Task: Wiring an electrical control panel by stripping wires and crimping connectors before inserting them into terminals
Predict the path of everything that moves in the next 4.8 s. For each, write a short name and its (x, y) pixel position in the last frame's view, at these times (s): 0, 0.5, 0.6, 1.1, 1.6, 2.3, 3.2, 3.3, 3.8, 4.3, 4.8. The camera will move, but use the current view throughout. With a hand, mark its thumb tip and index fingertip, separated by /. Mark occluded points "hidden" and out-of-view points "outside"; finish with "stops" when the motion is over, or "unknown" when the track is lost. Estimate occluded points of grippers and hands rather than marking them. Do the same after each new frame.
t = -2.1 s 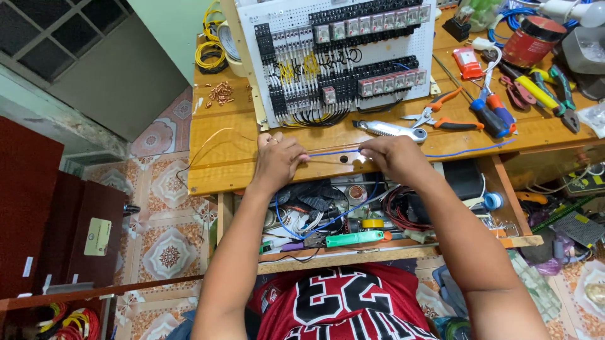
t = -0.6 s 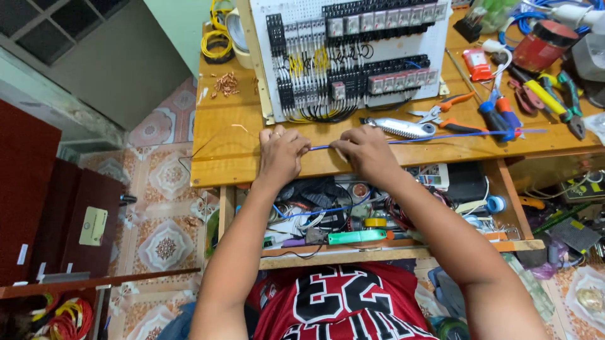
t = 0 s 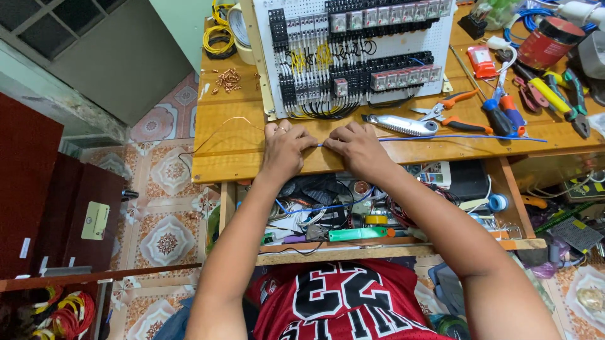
blue insulated wire with stripped copper end: (323, 144) (351, 142) (353, 141) (345, 142) (324, 146) (317, 147) stops
silver utility knife: (402, 125) (397, 120) (396, 123) (376, 127) (354, 143) (344, 144) stops
right hand: (338, 149)/(327, 145) (379, 123)/(378, 112) (384, 133)/(385, 115) (370, 131)/(360, 114) (338, 149)/(329, 135) (327, 150)/(323, 141) (329, 146)/(323, 139) (330, 146)/(324, 139) (331, 145)/(323, 139) (336, 145)/(327, 138) (339, 143)/(328, 137)

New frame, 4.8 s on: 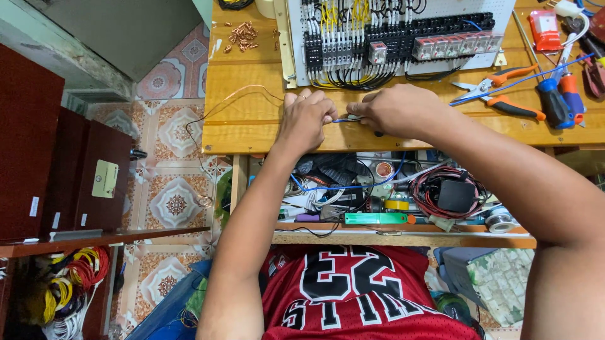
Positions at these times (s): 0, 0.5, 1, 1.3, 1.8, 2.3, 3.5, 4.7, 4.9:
blue insulated wire with stripped copper end: (340, 120) (349, 120) (347, 120) (345, 120) (345, 121) (343, 120) (350, 120) (356, 120) (358, 120)
silver utility knife: (376, 119) (390, 119) hidden hidden hidden (392, 112) (403, 115) (415, 115) (417, 115)
right hand: (368, 119)/(355, 111) (375, 122)/(363, 107) (368, 124)/(361, 121) (370, 127)/(359, 121) (370, 124)/(359, 121) (369, 121)/(353, 120) (375, 125)/(366, 122) (387, 123)/(377, 121) (388, 122)/(378, 120)

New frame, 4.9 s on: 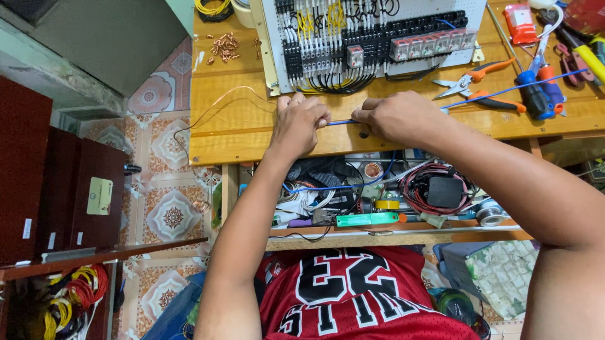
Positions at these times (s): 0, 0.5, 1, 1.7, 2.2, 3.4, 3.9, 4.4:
blue insulated wire with stripped copper end: (342, 123) (345, 120) (347, 121) (346, 122) (350, 121) (347, 118) (356, 118) (356, 124)
silver utility knife: (399, 114) (406, 115) (409, 117) (410, 117) (419, 116) (389, 100) (385, 108) (385, 108)
left hand: (328, 120)/(324, 124) (327, 119)/(324, 124) (326, 119)/(323, 125) (327, 119)/(324, 124) (328, 119)/(324, 125) (313, 123)/(307, 122) (314, 126)/(307, 127) (311, 133)/(304, 129)
right hand: (372, 123)/(362, 121) (378, 124)/(368, 121) (380, 122)/(370, 121) (382, 122)/(368, 120) (390, 124)/(375, 118) (357, 103)/(354, 93) outside (335, 335)/outside

